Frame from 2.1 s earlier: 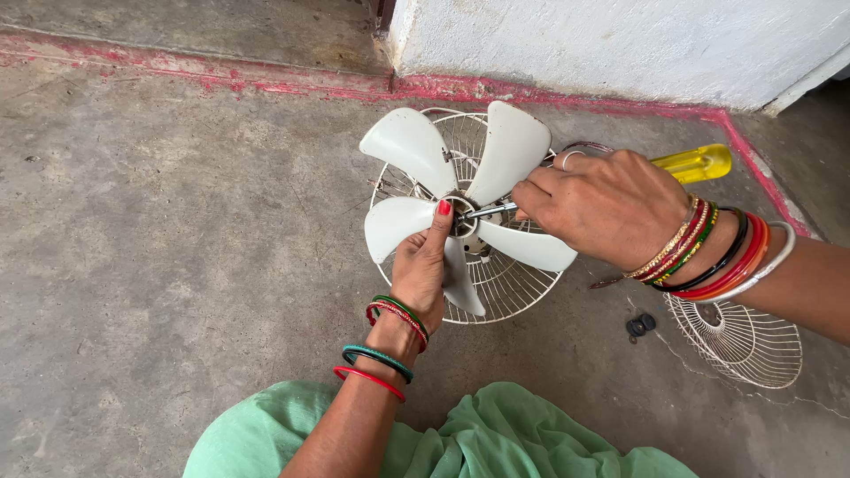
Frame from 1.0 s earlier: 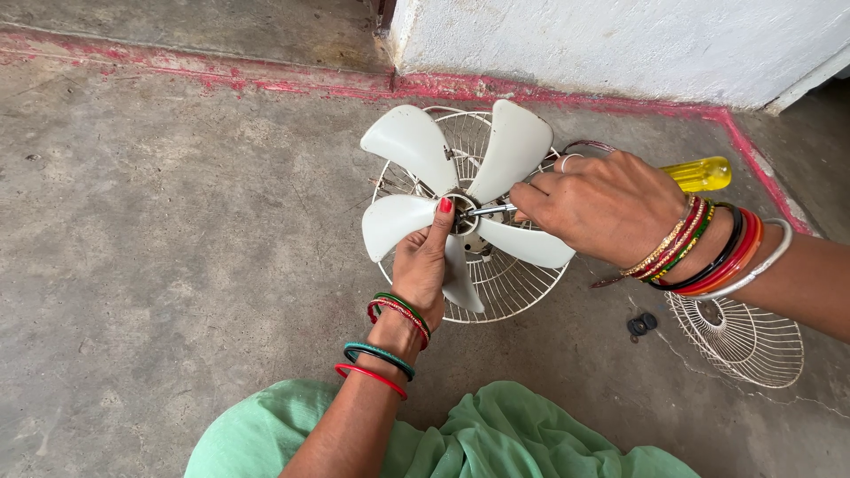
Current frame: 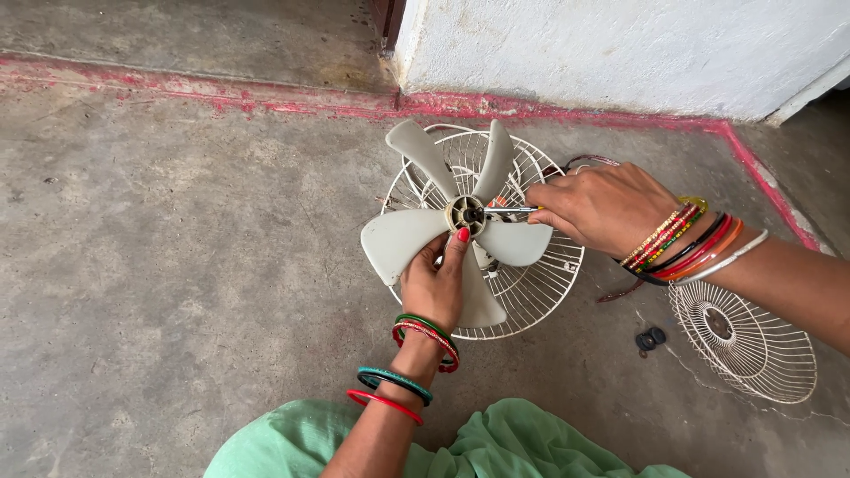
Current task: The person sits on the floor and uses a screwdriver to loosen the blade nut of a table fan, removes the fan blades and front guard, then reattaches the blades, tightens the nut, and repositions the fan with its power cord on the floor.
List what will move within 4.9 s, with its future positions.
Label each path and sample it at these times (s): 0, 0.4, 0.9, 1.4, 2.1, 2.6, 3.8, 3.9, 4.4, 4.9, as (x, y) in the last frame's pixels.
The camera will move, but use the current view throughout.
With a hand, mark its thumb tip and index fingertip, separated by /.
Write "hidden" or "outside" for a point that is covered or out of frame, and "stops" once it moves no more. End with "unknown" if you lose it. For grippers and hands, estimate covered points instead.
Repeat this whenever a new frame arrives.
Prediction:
white five-blade fan propeller: (465, 216) (469, 215) (480, 219) (488, 223) (489, 222) (460, 215) (455, 224) (462, 227) (459, 220) (410, 188)
yellow-handled screwdriver: (591, 208) (593, 198) (609, 201) (594, 205) (592, 205) (662, 219) (657, 355) (654, 350) (713, 389) (713, 389)
left hand: (464, 232)/(457, 233) (467, 235)/(449, 234) (472, 237)/(474, 237) (480, 239)/(480, 237) (478, 239)/(481, 235) (448, 237)/(452, 237) (442, 243)/(449, 244) (447, 245)/(456, 246) (446, 239)/(455, 238) (403, 210)/(420, 214)
right hand: (533, 225)/(545, 206) (538, 224)/(548, 208) (524, 225)/(520, 217) (512, 227)/(510, 208) (511, 233)/(510, 210) (544, 214)/(553, 186) (545, 341)/(550, 330) (544, 340)/(549, 330) (563, 329)/(574, 315) (577, 239)/(568, 227)

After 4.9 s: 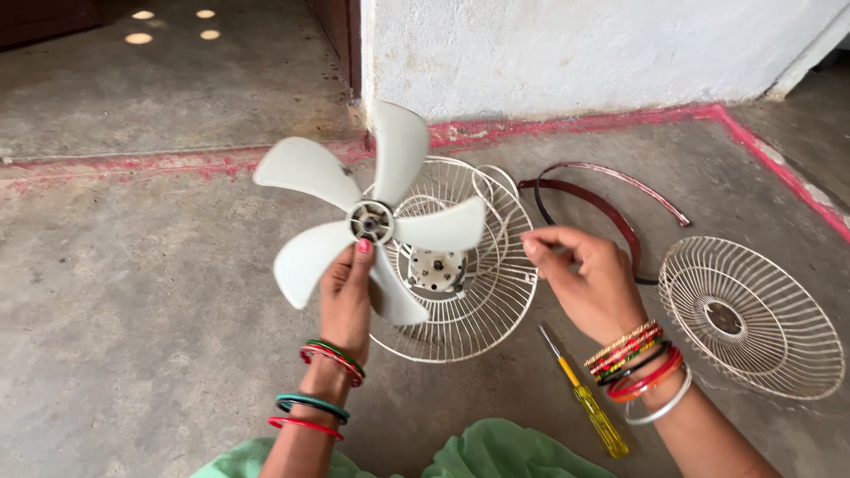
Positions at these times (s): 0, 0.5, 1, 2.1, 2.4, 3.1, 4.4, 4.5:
white five-blade fan propeller: (371, 222) (391, 226) (396, 230) (446, 202) (443, 207) (414, 215) (334, 226) (337, 227)
left hand: (365, 243)/(387, 244) (384, 249)/(391, 233) (389, 253)/(397, 240) (364, 283)/(388, 244) (361, 274)/(379, 241) (343, 267)/(356, 275) (336, 261)/(342, 240) (336, 260)/(344, 242)
right hand: (530, 248)/(524, 237) (523, 210)/(516, 197) (451, 189)/(449, 201) (500, 178)/(485, 142) (492, 198)/(483, 153) (429, 228)/(414, 167) (503, 214)/(499, 195) (517, 228)/(513, 207)

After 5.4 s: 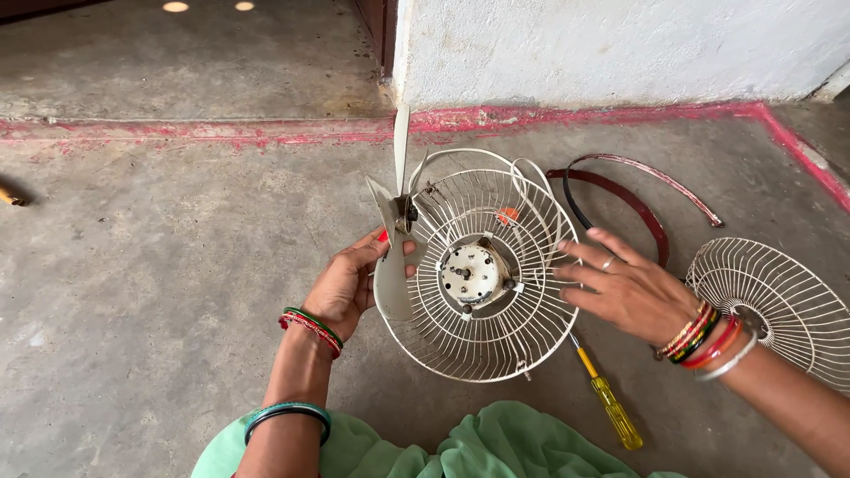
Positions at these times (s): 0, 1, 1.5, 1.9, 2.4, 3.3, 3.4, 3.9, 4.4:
white five-blade fan propeller: (400, 215) (389, 193) (380, 184) (406, 194) (395, 192) (402, 191) (406, 193) (449, 204) (472, 219)
fan motor with rear wire guard and cord: (473, 274) (473, 252) (477, 291) (484, 284) (472, 293) (474, 302) (480, 307) (511, 324) (513, 315)
left hand: (382, 241)/(400, 228) (368, 225)/(391, 210) (360, 217)/(385, 202) (382, 224)/(398, 207) (371, 228)/(399, 210) (373, 222)/(397, 209) (376, 221)/(399, 210) (413, 217)/(439, 223) (428, 232)/(456, 226)
right hand: (593, 300)/(566, 291) (516, 319)/(492, 314) (551, 321)/(537, 324) (592, 287)/(572, 286) (561, 307)/(538, 296) (578, 254)/(566, 258) (575, 249)/(557, 248) (596, 305)/(559, 274) (592, 364)/(564, 337)

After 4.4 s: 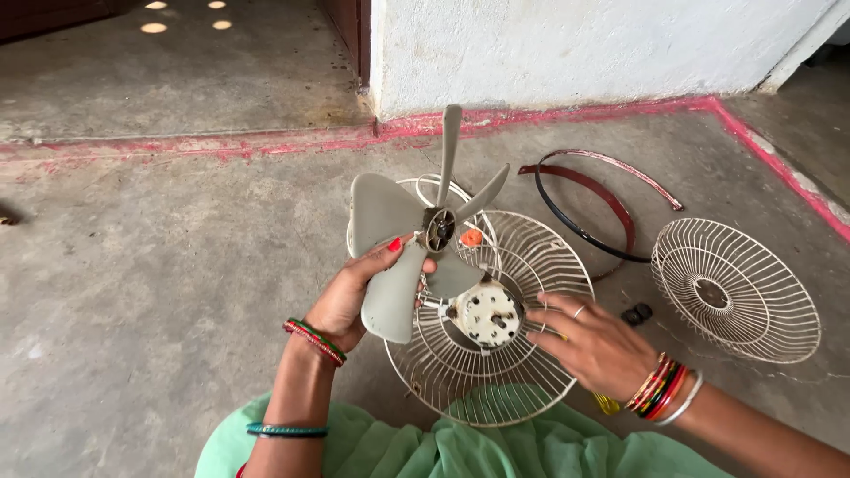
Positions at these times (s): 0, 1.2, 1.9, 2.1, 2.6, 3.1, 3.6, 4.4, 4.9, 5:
white five-blade fan propeller: (437, 228) (404, 208) (415, 173) (425, 161) (440, 174) (441, 185) (443, 190) (502, 269) (546, 349) (548, 359)
fan motor with rear wire guard and cord: (486, 315) (474, 270) (473, 268) (470, 266) (483, 263) (475, 258) (487, 280) (651, 470) outside outside
left hand: (395, 243)/(424, 235) (360, 232)/(389, 221) (377, 188)/(397, 182) (392, 172)/(412, 170) (415, 184)/(425, 185) (418, 193)/(426, 195) (417, 196)/(427, 193) (462, 272)/(483, 270) (512, 343)/(523, 340) (511, 354)/(519, 349)
right hand: (558, 355)/(531, 332) (496, 327)/(482, 317) (552, 275)/(526, 273) (553, 271)/(521, 264) (537, 281)/(539, 272) (515, 271)/(514, 281) (531, 245)/(543, 278) (711, 309)/outside (726, 469)/outside (720, 474)/outside

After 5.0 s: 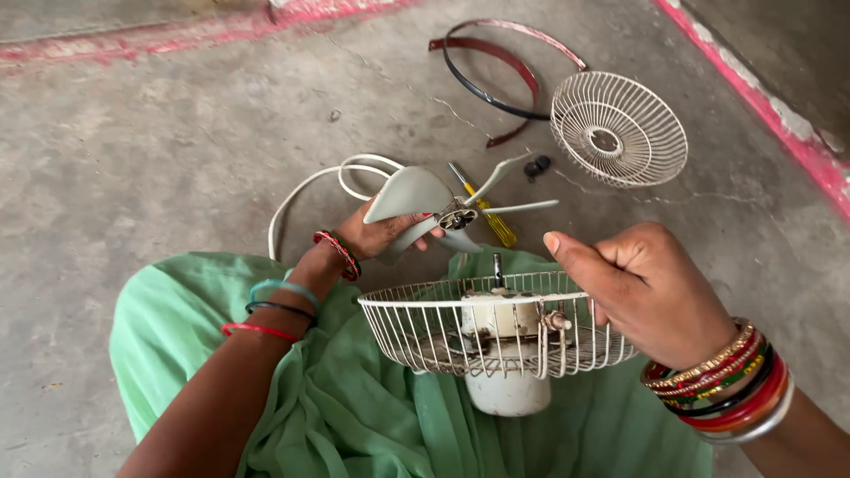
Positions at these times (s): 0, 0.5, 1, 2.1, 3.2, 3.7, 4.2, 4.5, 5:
white five-blade fan propeller: (456, 216) (457, 224) (466, 227) (465, 233) (462, 241) (451, 233) (449, 235) (449, 234) (459, 238)
yellow-handled screwdriver: (482, 207) (482, 207) (482, 207) (482, 207) (482, 207) (482, 207) (455, 203) (477, 179) (596, 121)
fan motor with rear wire guard and cord: (501, 328) (472, 315) (461, 312) (460, 308) (456, 313) (449, 313) stops
left hand: (421, 216)/(431, 214) (425, 214)/(436, 218) (425, 231)/(451, 223) (432, 238)/(446, 235) (438, 239)/(457, 234) (426, 248)/(448, 229) (423, 233)/(446, 223) (423, 233)/(446, 224) (433, 242)/(452, 233)
right hand: (557, 249)/(608, 319) (525, 238)/(563, 307) (512, 250)/(544, 309) (508, 242)/(530, 291) (527, 255)/(529, 290) (504, 174)/(507, 189) (457, 230)/(473, 215) (485, 199)/(490, 194) (633, 140)/(625, 118)

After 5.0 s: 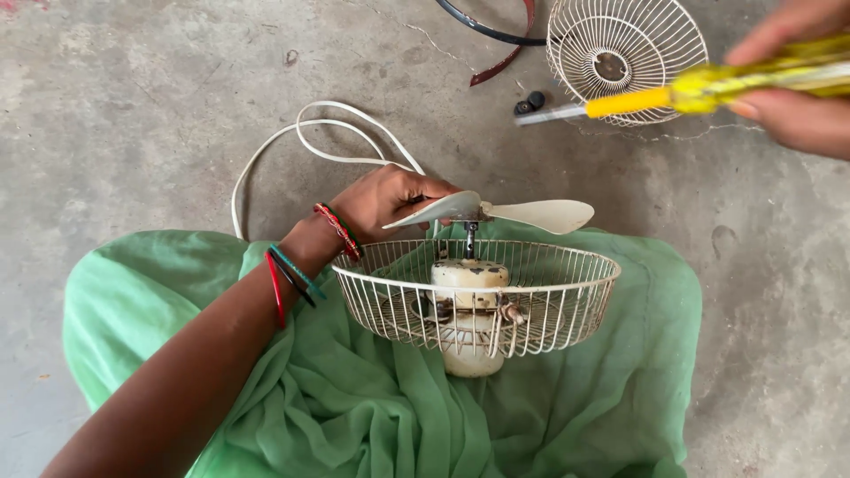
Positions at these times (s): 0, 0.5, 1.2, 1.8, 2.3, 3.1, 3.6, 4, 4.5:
white five-blade fan propeller: (474, 210) (471, 218) (472, 221) (468, 224) (474, 234) stops
yellow-handled screwdriver: (704, 89) (683, 259) (613, 241) (606, 241) (601, 239) (588, 250) (574, 245) (565, 248) (565, 246)
left hand: (444, 216)/(465, 203) (446, 215)/(466, 206) (452, 218)/(467, 209) (446, 223)/(459, 211) (455, 233)/(471, 220) stops
right hand: (706, 88)/(700, 57) (719, 276)/(686, 244) (630, 255)/(608, 228) (625, 254)/(601, 227) (621, 252)/(599, 221) (603, 266)/(590, 233) (594, 263)/(577, 227) (587, 269)/(571, 232) (587, 268)/(569, 229)

